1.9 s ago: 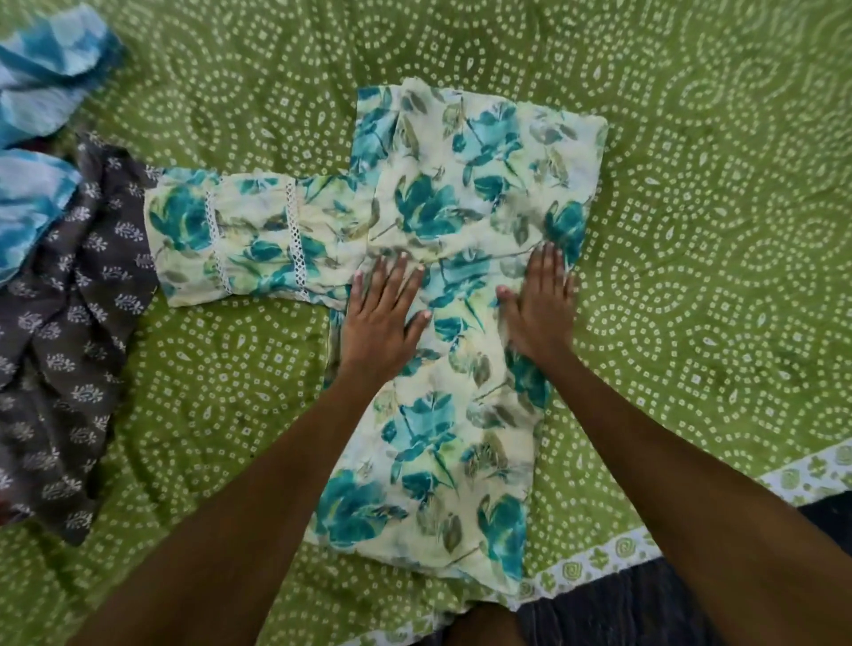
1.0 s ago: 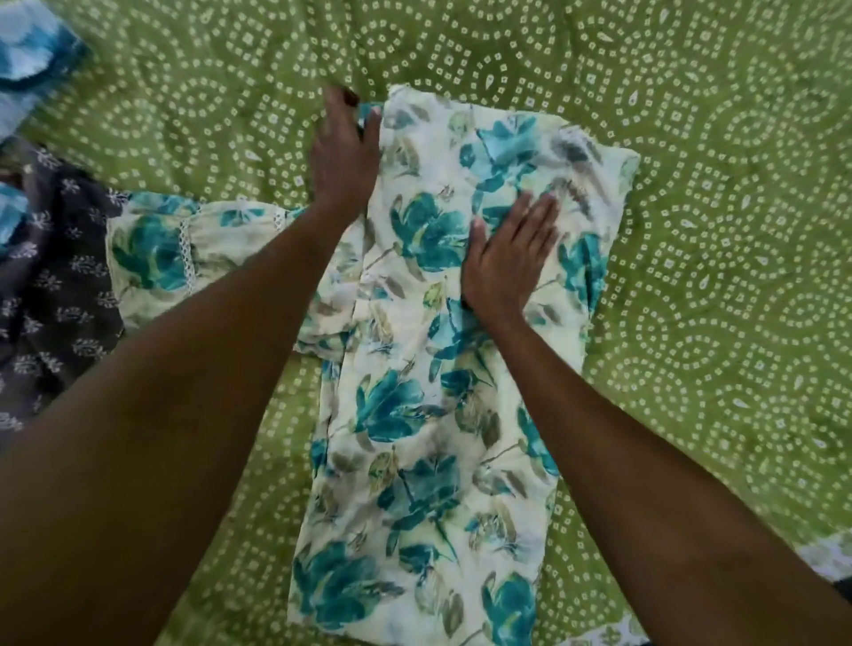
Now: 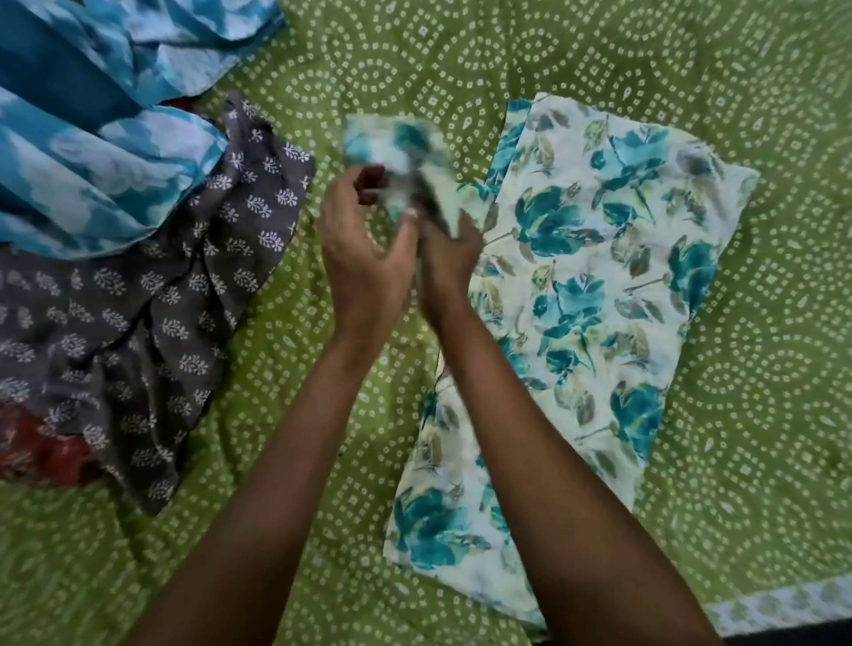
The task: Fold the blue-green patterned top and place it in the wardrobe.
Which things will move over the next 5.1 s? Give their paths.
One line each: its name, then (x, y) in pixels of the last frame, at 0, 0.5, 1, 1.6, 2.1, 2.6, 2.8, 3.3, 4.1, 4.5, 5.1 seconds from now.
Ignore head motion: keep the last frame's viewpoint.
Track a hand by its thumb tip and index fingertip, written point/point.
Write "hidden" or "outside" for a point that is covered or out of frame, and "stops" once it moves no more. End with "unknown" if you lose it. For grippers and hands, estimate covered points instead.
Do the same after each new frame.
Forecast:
cream top with blue-green flowers: (559, 340) (562, 354) (558, 357) (565, 363) (562, 354) (563, 351) (586, 329) (592, 306) (578, 337) (571, 331) (556, 336)
left hand: (402, 210)/(374, 180) (522, 335)/(521, 287) (492, 321)/(495, 299) (578, 312)/(594, 277) (491, 387)/(510, 346) (449, 466)/(478, 471) (483, 413)/(472, 421) (472, 381)/(457, 381) (549, 451)/(558, 407) (549, 394)/(536, 343) (560, 183)/(477, 139)
right hand: (414, 205)/(418, 201) (677, 344)/(631, 322) (637, 344)/(631, 345) (586, 328)/(610, 291) (584, 412)/(601, 366) (571, 569)/(541, 546) (613, 445)/(606, 446) (654, 428)/(647, 413) (575, 456)/(593, 418) (595, 365)/(638, 333) (674, 217)/(750, 216)

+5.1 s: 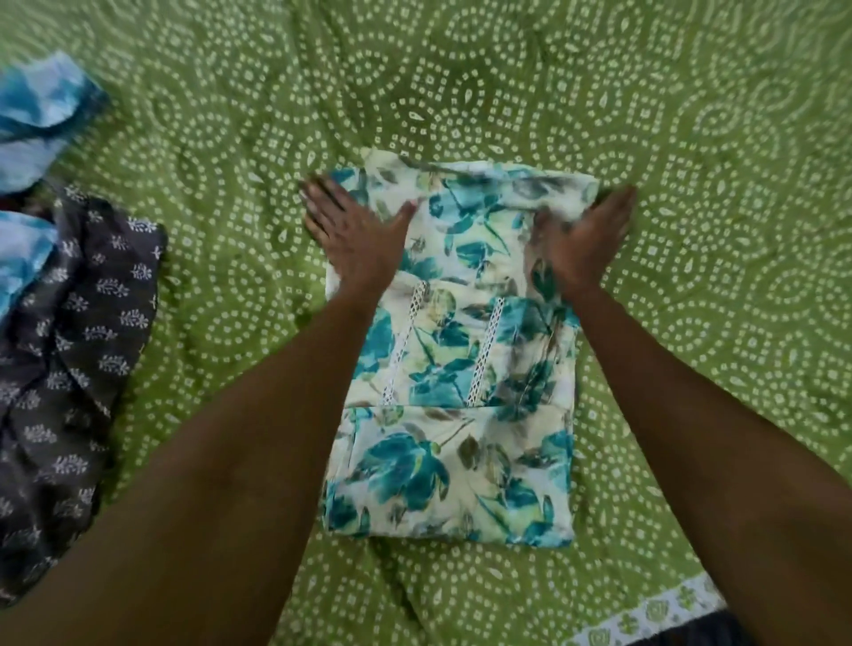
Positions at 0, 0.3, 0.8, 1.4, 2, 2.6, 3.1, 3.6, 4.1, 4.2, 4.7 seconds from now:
cream top with blue-green flowers: (455, 349) (456, 346) (452, 402) (450, 405) (453, 416) (445, 487) (453, 498) (442, 463) (440, 464) (442, 470) (499, 535)
left hand: (416, 199)/(324, 172) (414, 198)/(376, 168) (372, 342)/(369, 328) (471, 325)/(460, 281) (397, 341)/(400, 316) (349, 542)/(368, 534) (436, 540)/(442, 490) (443, 470)/(408, 398) (386, 448)/(346, 388) (380, 452)/(323, 402) (422, 516)/(408, 500)
right hand: (543, 207)/(618, 190) (549, 207)/(573, 188) (577, 348)/(554, 337) (473, 327)/(489, 286) (557, 351)/(543, 325) (537, 549)/(525, 521) (504, 556)/(507, 522) (471, 434)/(504, 385) (472, 432)/(506, 379) (492, 426)/(563, 396) (562, 572)/(583, 560)

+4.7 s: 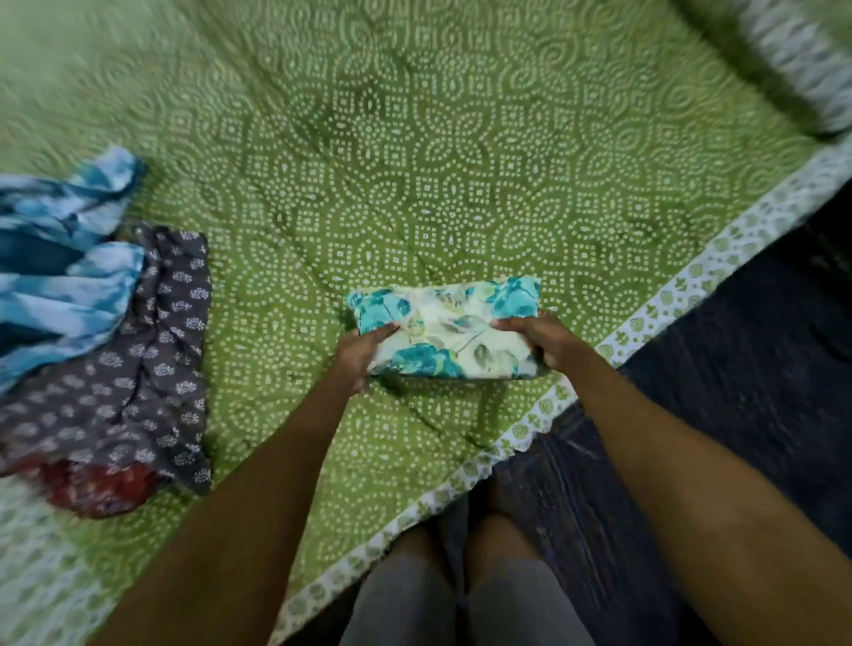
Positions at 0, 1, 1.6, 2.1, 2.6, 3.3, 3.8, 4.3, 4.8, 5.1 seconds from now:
cream top with blue-green flowers: (449, 329) outside hidden hidden hidden hidden hidden hidden hidden hidden
left hand: (402, 329)/(394, 332) outside outside unknown
right hand: (482, 327)/(504, 335) outside unknown

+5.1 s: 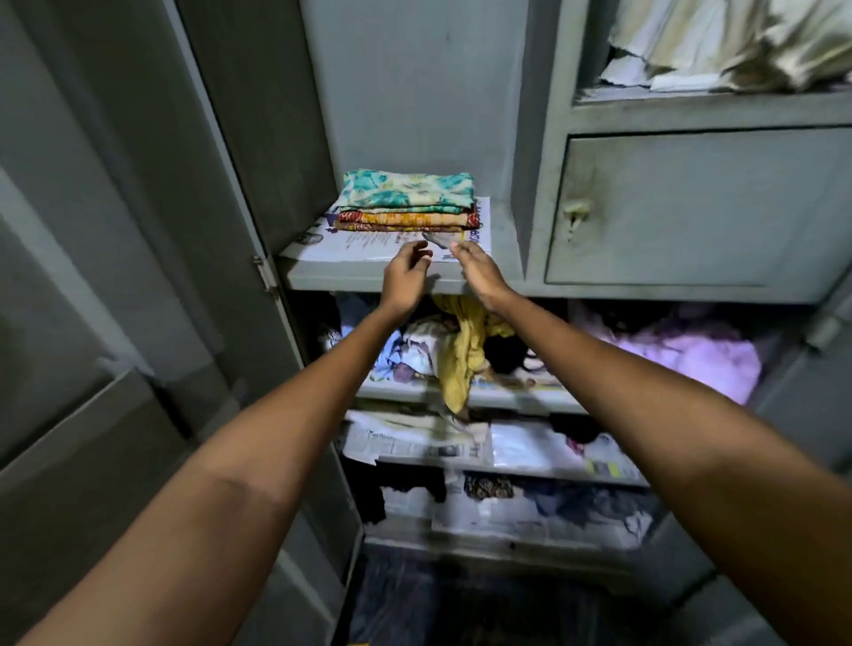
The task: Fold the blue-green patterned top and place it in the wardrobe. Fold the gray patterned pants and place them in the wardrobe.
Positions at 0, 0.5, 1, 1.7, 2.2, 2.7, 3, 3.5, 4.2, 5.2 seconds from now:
left hand: (425, 265)/(425, 252) (514, 478)/(518, 469) outside unknown
right hand: (452, 249)/(450, 250) (580, 481)/(566, 488) outside unknown

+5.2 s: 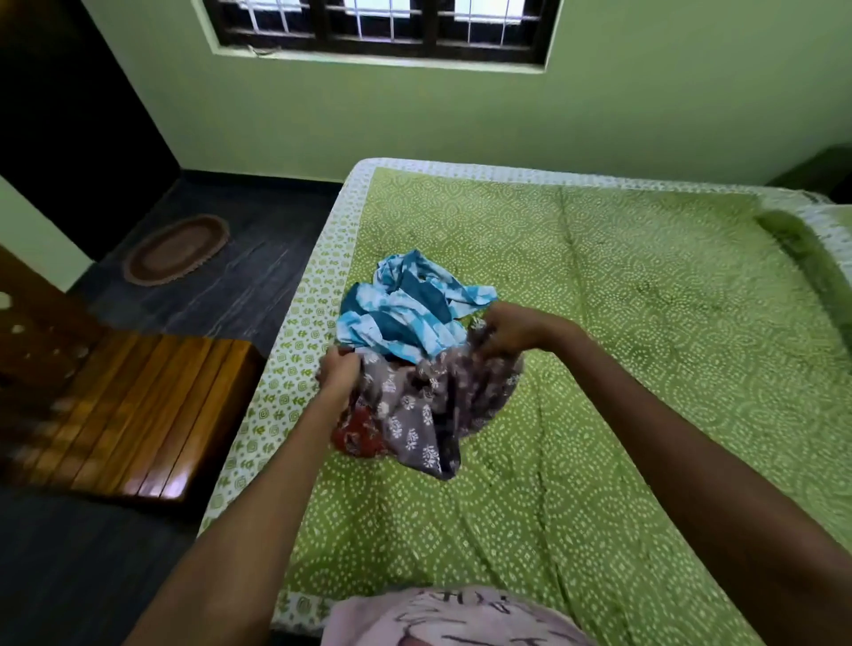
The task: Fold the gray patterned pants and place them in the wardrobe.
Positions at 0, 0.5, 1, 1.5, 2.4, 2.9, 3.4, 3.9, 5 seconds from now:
gray patterned pants: (426, 397) (458, 365) (421, 328) (389, 364) (424, 304) (422, 329) (433, 295) (443, 276) (441, 321)
left hand: (359, 356)/(362, 350) (411, 361)/(402, 359) (403, 225)/(427, 242) (377, 222)/(402, 249) (290, 211)/(292, 215) (321, 204)/(331, 216) (300, 189)/(296, 191) (289, 181)/(295, 159) (476, 194)/(452, 202)
right hand: (481, 354)/(479, 354) (531, 203)/(529, 207) (555, 276)/(543, 292) (466, 322)/(441, 363) (551, 186)/(546, 190) (553, 234)/(535, 232) (588, 193)/(585, 192) (625, 175)/(625, 159) (477, 201)/(472, 195)

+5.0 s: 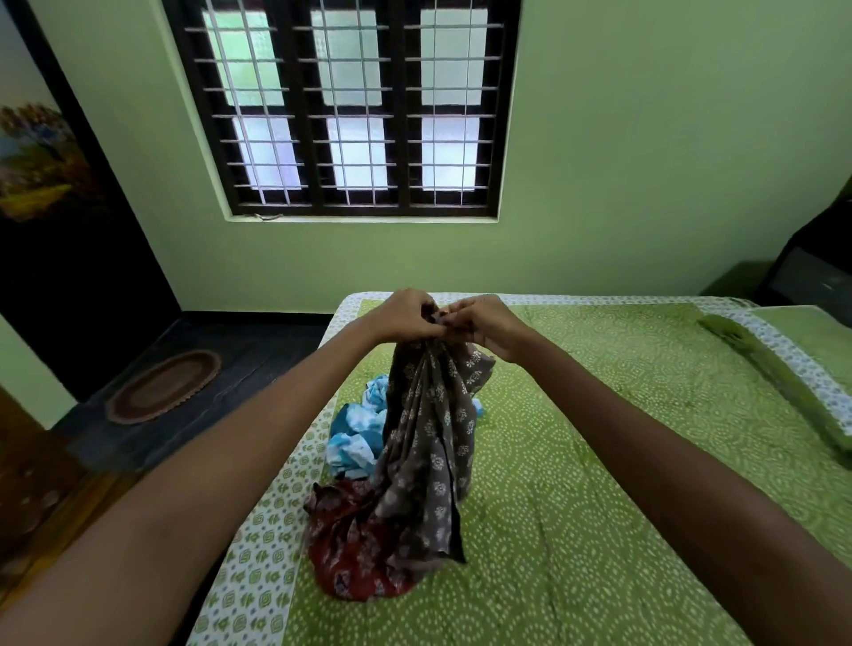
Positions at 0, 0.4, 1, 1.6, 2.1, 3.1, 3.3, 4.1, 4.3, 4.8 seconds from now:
gray patterned pants: (429, 433) (427, 423) (446, 411) (504, 422) (666, 415) (811, 427) (760, 533) outside outside (683, 640)
left hand: (448, 322)/(430, 329) (403, 294)/(411, 296) (392, 313)/(401, 306) (468, 310)/(480, 305) (628, 300)/(629, 300) (737, 424)/(746, 417) (695, 559)/(697, 559) outside outside (626, 628)/(616, 627)
right hand: (449, 327)/(444, 324) (454, 399)/(467, 385) (525, 305)/(537, 312) (610, 330)/(614, 344) (777, 325)/(770, 331) outside outside outside outside (665, 642)/(689, 635)

